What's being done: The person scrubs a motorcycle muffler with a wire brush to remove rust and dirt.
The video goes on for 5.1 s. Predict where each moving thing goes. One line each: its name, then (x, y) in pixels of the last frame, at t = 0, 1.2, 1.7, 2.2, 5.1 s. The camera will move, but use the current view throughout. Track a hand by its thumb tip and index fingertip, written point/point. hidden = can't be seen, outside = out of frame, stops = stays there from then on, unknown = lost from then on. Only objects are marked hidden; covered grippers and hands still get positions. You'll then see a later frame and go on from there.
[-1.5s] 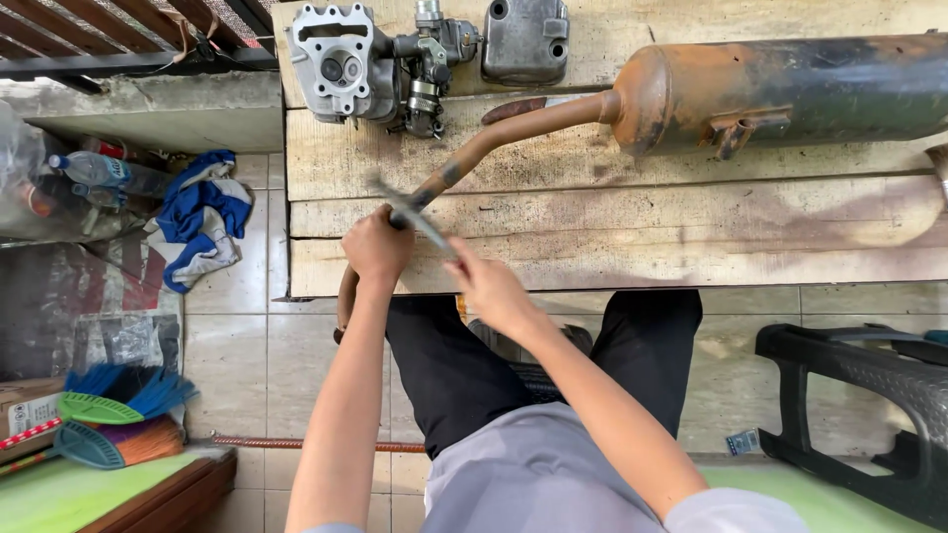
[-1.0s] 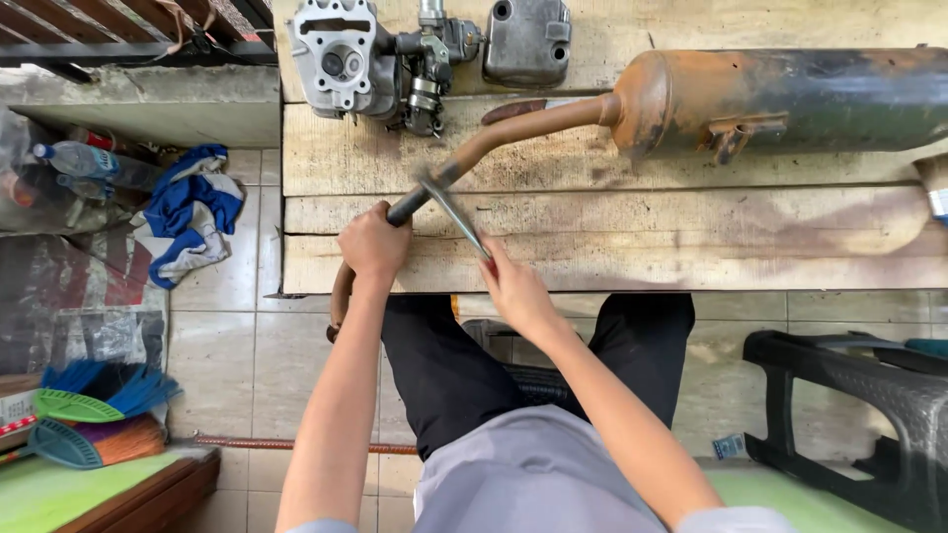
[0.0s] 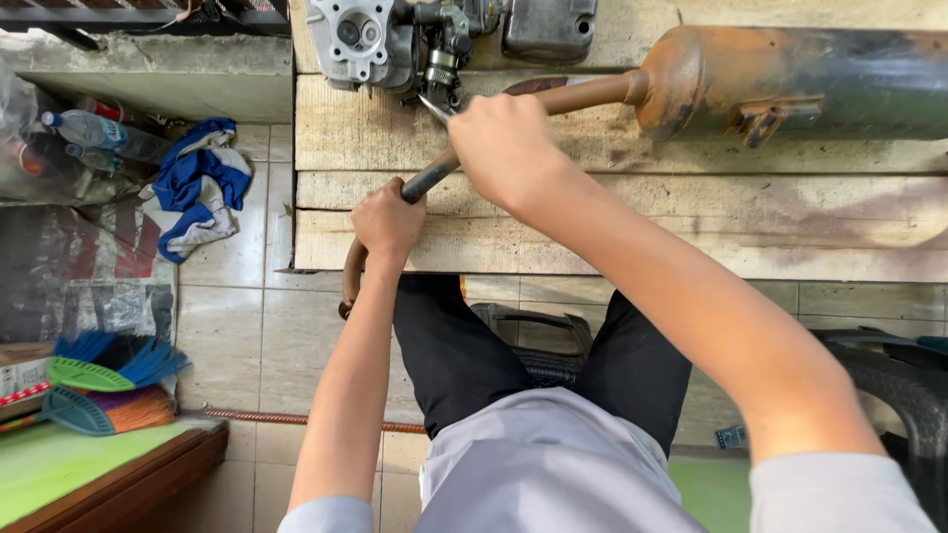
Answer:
rusty motorcycle muffler with curved pipe: (696, 83) (690, 74) (683, 77) (675, 78) (660, 85)
left hand: (418, 190)/(402, 194) (416, 182)/(400, 186) (412, 186)/(402, 186) (411, 186)/(399, 190) (413, 228)/(399, 234)
right hand: (479, 152)/(479, 148) (476, 133)/(460, 125) (476, 131)/(459, 108) (703, 32)/(718, 48) unknown

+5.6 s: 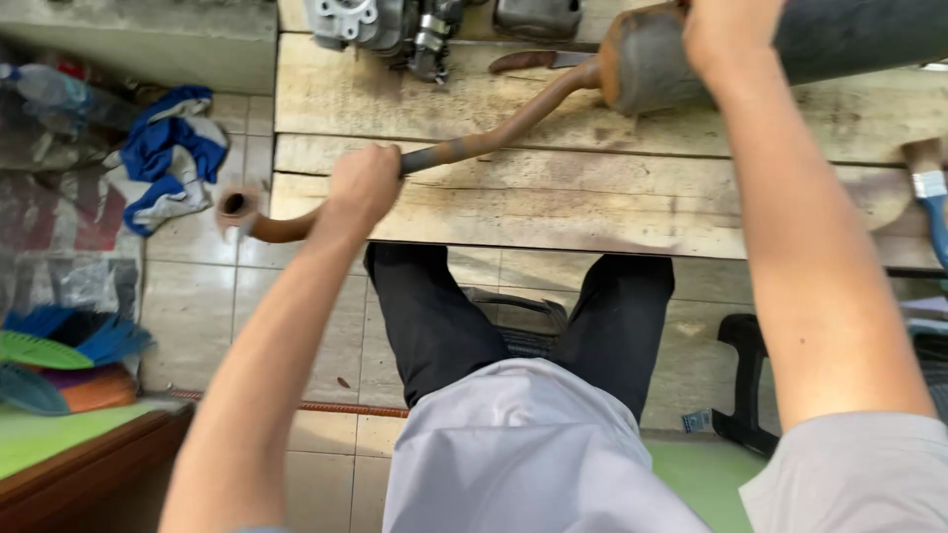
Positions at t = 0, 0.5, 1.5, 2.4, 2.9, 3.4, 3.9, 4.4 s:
rusty motorcycle muffler with curved pipe: (659, 58) (657, 67) (667, 63) (661, 90) (675, 102) (684, 83) (678, 117) (655, 76)
wire brush with red handle: hidden hidden (449, 104) (568, 209) (514, 184) (480, 106) (519, 145) (544, 165)
left hand: (402, 171)/(391, 162) (391, 174)/(381, 168) (365, 180)/(350, 188) (393, 203)/(371, 171) (411, 197)/(377, 182) (412, 193)/(380, 178) (412, 198)/(378, 180) (385, 141)/(353, 113)

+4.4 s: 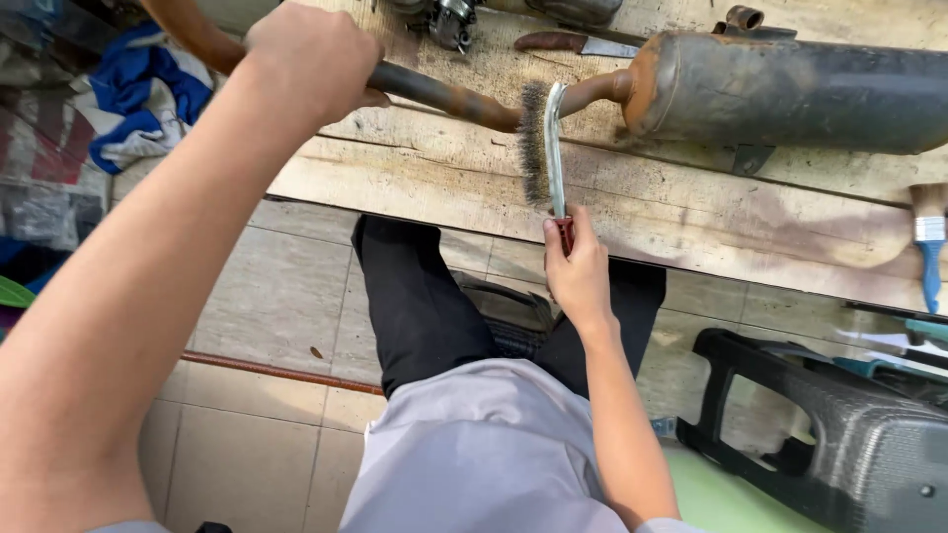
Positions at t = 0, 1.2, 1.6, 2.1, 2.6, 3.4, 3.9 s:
rusty motorcycle muffler with curved pipe: (681, 86) (667, 96) (681, 83) (704, 85) (710, 90) (701, 101) (699, 113)
wire brush with red handle: (550, 163) (509, 127) (500, 122) (567, 145) (592, 114) (642, 143) (658, 146)
left hand: (383, 111)/(350, 74) (417, 70)/(406, 77) (417, 70)/(410, 74) (420, 79)/(413, 71) (424, 77)/(412, 66) (423, 93)/(412, 82) (424, 96)/(414, 83)
right hand: (546, 225)/(559, 211) (505, 202)/(528, 149) (498, 193)/(521, 132) (554, 218)/(583, 172) (584, 192)/(601, 142) (647, 232)/(656, 166) (657, 201)/(672, 155)

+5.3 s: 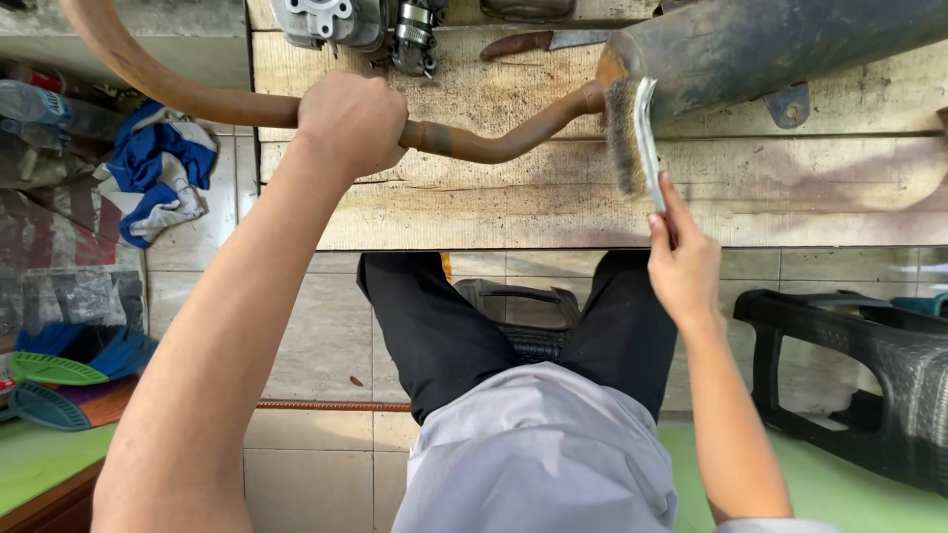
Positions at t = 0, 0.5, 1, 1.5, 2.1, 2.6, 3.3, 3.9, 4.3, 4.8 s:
rusty motorcycle muffler with curved pipe: (670, 68) (692, 61) (668, 75) (681, 71) (677, 81) (693, 98) (688, 90) (679, 76) (672, 82) (675, 91)
wire brush with red handle: (644, 154) (667, 130) (698, 120) (638, 86) (621, 84) (635, 143) (627, 134) (621, 125) (437, 175) (515, 169)
left hand: (389, 136)/(372, 133) (388, 137)/(373, 141) (385, 138)/(373, 137) (395, 157)/(371, 152) (401, 170)/(383, 163) (414, 207)/(398, 194) (413, 209)/(398, 199) (414, 169)/(401, 168) stops
right hand: (655, 205)/(666, 161) (672, 181)/(685, 135) (695, 187)/(714, 139) (649, 161)/(662, 108) (624, 156)/(640, 111) (627, 214)/(648, 169) (622, 200)/(648, 151) (617, 204)/(641, 154) (503, 249)/(488, 212) (547, 253)/(536, 219)

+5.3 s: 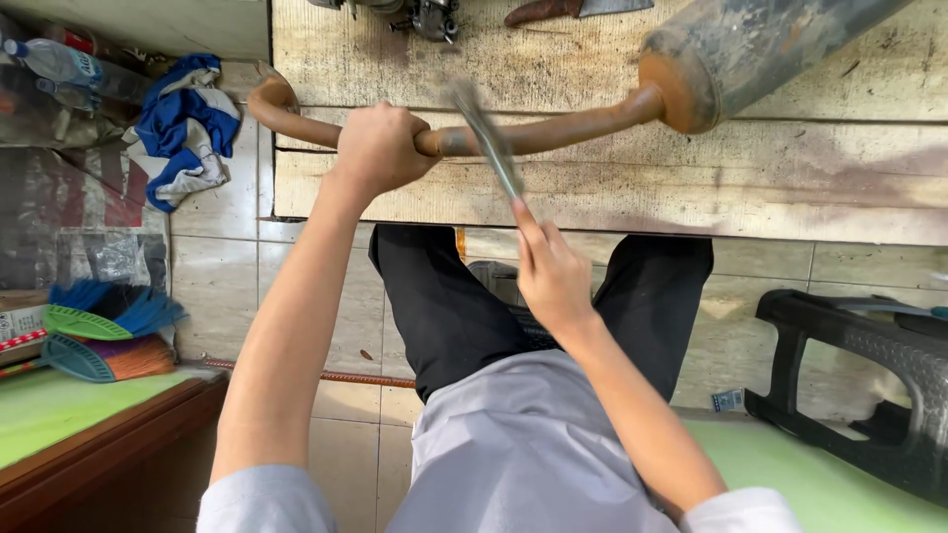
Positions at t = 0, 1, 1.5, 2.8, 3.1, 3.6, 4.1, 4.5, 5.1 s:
rusty motorcycle muffler with curved pipe: (704, 68) (698, 75) (699, 75) (706, 74) (702, 72) (702, 74) (726, 82) (722, 75) (755, 38)
wire brush with red handle: (492, 151) (550, 136) (555, 133) (445, 197) (445, 141) (507, 170) (657, 155) (653, 146) (713, 145)
left hand: (437, 149)/(420, 152) (438, 163)/(421, 161) (394, 161)/(379, 148) (289, 108)/(271, 103) (284, 110)/(270, 103) (279, 111)/(268, 108) (378, 174)/(335, 67) (500, 134)/(491, 126) (495, 82)/(479, 67)
right hand: (521, 237)/(517, 203) (553, 220)/(572, 166) (559, 216)/(575, 165) (459, 260)/(466, 225) (453, 223)/(468, 178) (513, 245)/(535, 202) (646, 235)/(669, 196) (637, 224)/(667, 180) (697, 227)/(739, 180)

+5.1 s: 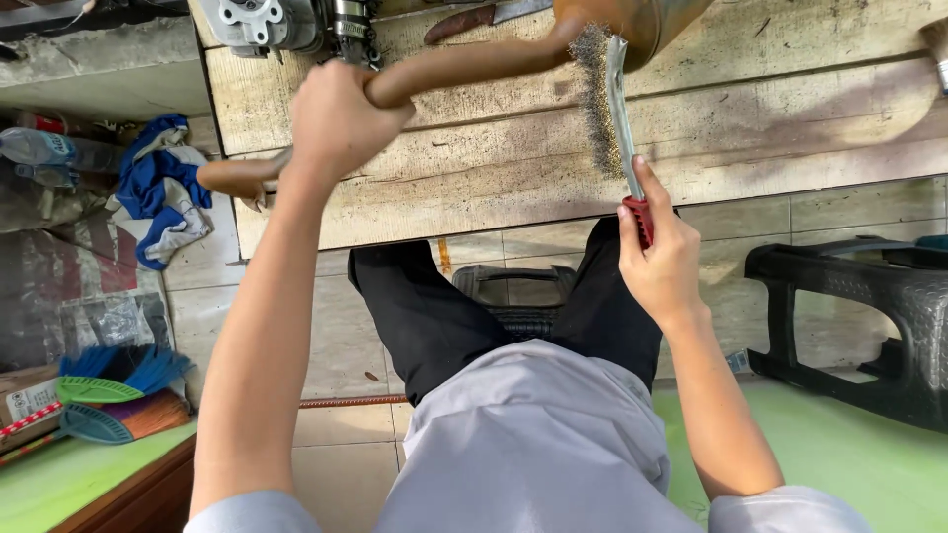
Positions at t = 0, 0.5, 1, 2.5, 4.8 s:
rusty motorcycle muffler with curved pipe: (637, 18) (609, 38) (644, 53) (649, 60) hidden
wire brush with red handle: (615, 126) (663, 116) (622, 144) hidden hidden
left hand: (405, 107)/(390, 95) (401, 125)/(379, 123) (399, 117)/(382, 110) (413, 128)/(397, 117) unknown
right hand: (622, 206)/(643, 155) (647, 211)/(681, 164) (622, 208)/(645, 167) unknown

